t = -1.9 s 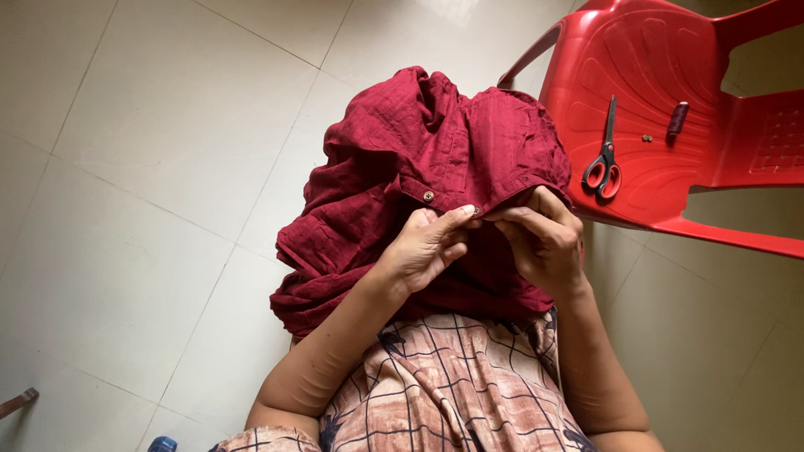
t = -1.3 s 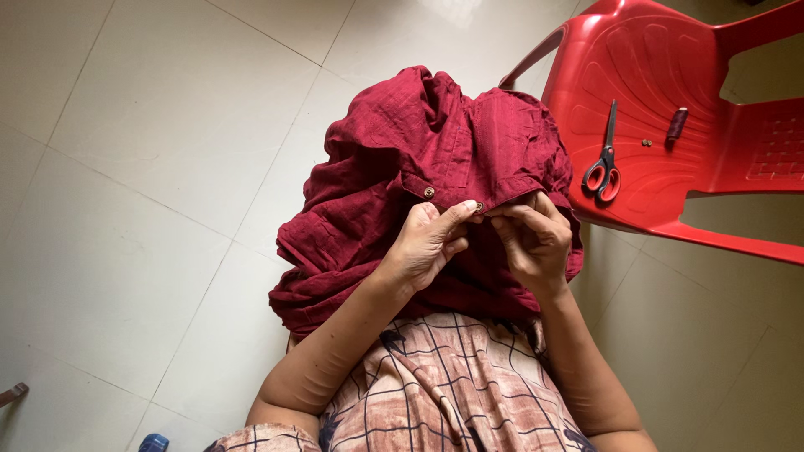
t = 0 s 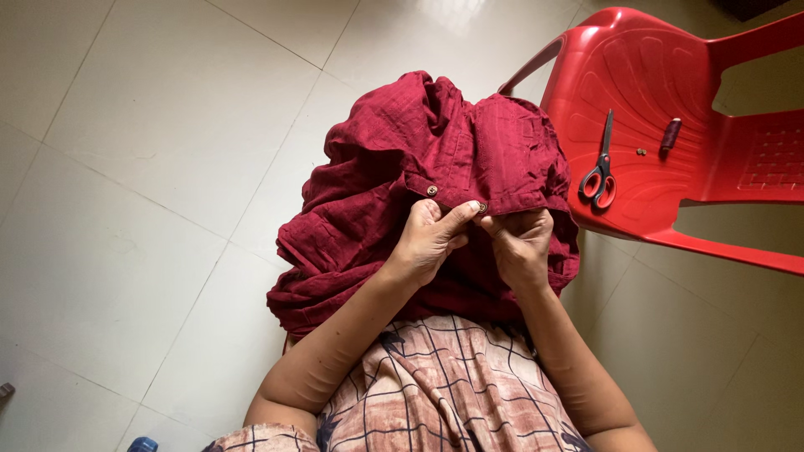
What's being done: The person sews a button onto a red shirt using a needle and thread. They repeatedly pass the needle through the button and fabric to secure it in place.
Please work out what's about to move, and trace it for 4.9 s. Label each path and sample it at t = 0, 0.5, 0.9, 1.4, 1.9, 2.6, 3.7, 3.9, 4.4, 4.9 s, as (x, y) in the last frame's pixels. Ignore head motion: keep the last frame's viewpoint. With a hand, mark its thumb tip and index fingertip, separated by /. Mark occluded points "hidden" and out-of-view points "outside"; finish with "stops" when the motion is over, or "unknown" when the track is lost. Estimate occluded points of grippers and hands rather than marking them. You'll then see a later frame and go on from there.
dark red shirt: (427, 197) (428, 195) (434, 197) (439, 199) (438, 201) (437, 201) (442, 197) stops
small brown button: (482, 206) (474, 197) (471, 195) (467, 191) (468, 189) (469, 197) (473, 199) (476, 204) (475, 199) (475, 197)
sewing needle with thread: hidden (480, 196) (485, 194) hidden hidden (482, 215) (479, 200) stops
left hand: (471, 204)/(471, 216) (472, 191)/(466, 204) (468, 191)/(443, 200) (465, 187)/(447, 204) (465, 186)/(453, 195) (466, 192)/(461, 197) (467, 199)/(466, 203) stops
right hand: (486, 219)/(498, 204) (488, 209)/(494, 199) (501, 180)/(501, 178) outside unknown

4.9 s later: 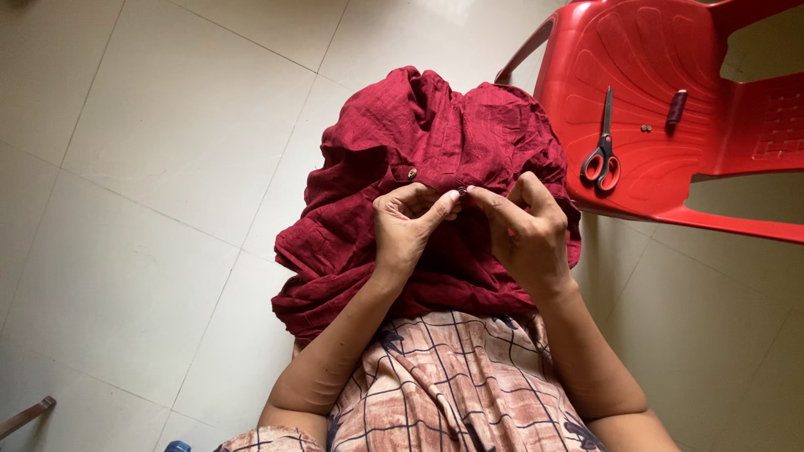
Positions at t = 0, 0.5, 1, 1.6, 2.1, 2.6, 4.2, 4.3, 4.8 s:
small brown button: (461, 192) (462, 194) (460, 193) (458, 192) (462, 193) (463, 191) (442, 170) (442, 169) (439, 163)
left hand: (451, 196)/(452, 197) (454, 198)/(454, 199) (456, 200)/(447, 207) (451, 193)/(446, 200) (452, 194)/(449, 201) (453, 193)/(452, 198) (432, 174)/(436, 175) (431, 172)/(434, 176) (427, 170)/(441, 173)
right hand: (488, 202)/(474, 186) (484, 205)/(472, 187) (477, 207)/(467, 193) (458, 239)/(470, 239) (467, 199)/(457, 194) (471, 196)/(462, 192) outside/(790, 246) (780, 223)/(765, 231) (576, 233)/(579, 254)

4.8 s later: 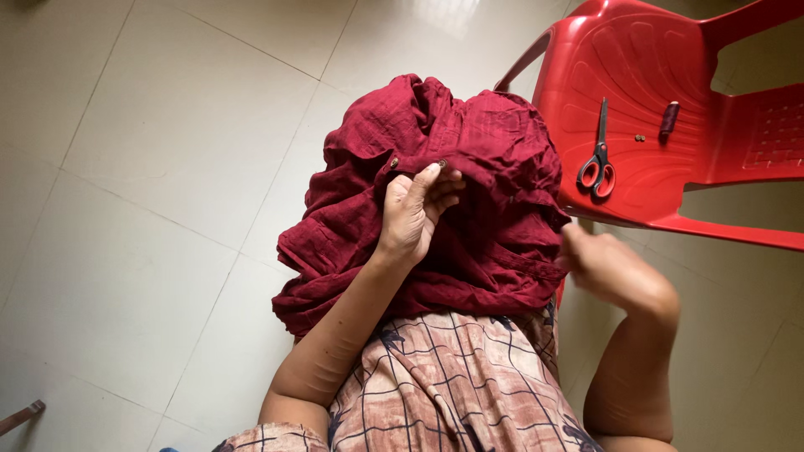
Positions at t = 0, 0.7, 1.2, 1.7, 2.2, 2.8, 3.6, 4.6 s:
small brown button: (442, 164) (454, 178) (464, 190) (464, 183) (461, 183) (465, 184) (465, 191) (458, 192)
left hand: (430, 171)/(444, 174) (444, 176)/(437, 198) (454, 186)/(446, 205) (452, 181)/(446, 196) (451, 180)/(442, 198) (453, 183)/(443, 198) (456, 187)/(457, 199) (454, 191)/(449, 211)
right hand: (575, 236)/(578, 257) (472, 211)/(470, 205) (476, 211)/(474, 207) (465, 211)/(460, 201) (467, 205)/(465, 195) (463, 198)/(459, 193) (471, 202)/(476, 194) (472, 202)/(472, 202)

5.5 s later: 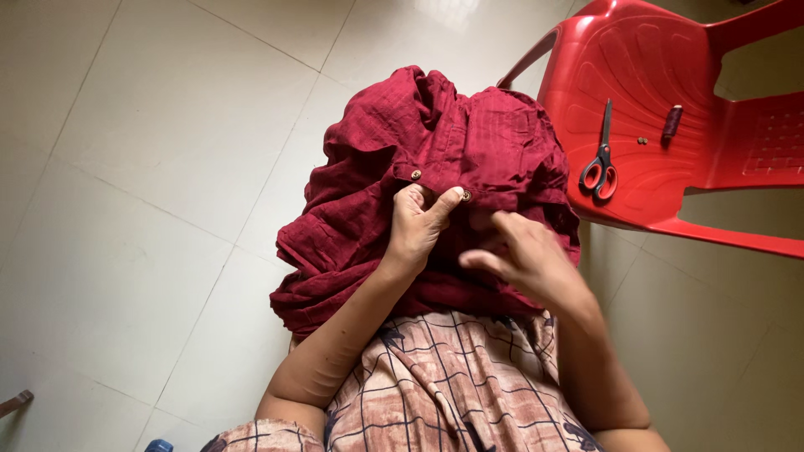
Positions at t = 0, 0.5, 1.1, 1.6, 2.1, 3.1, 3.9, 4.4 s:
left hand: (459, 190)/(451, 209) (459, 186)/(450, 204) (451, 182)/(445, 189) (451, 185)/(451, 189) stops
right hand: (469, 245)/(481, 223) (481, 188)/(485, 186) unknown

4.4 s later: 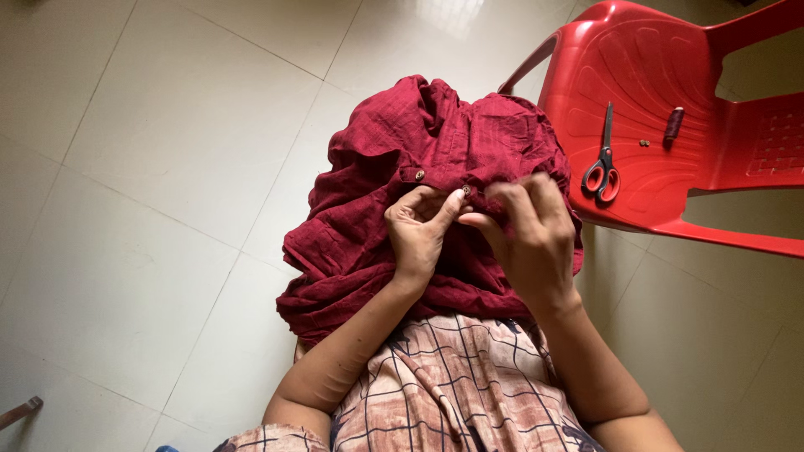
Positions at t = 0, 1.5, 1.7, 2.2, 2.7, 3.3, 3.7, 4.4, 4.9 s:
right hand: (478, 216)/(490, 211) (488, 232)/(493, 242) (520, 251)/(534, 250) (598, 248)/(608, 249) (568, 223)/(577, 230) (479, 229)/(470, 231) (477, 231)/(468, 222) (479, 214)/(476, 208) (480, 211)/(482, 205)

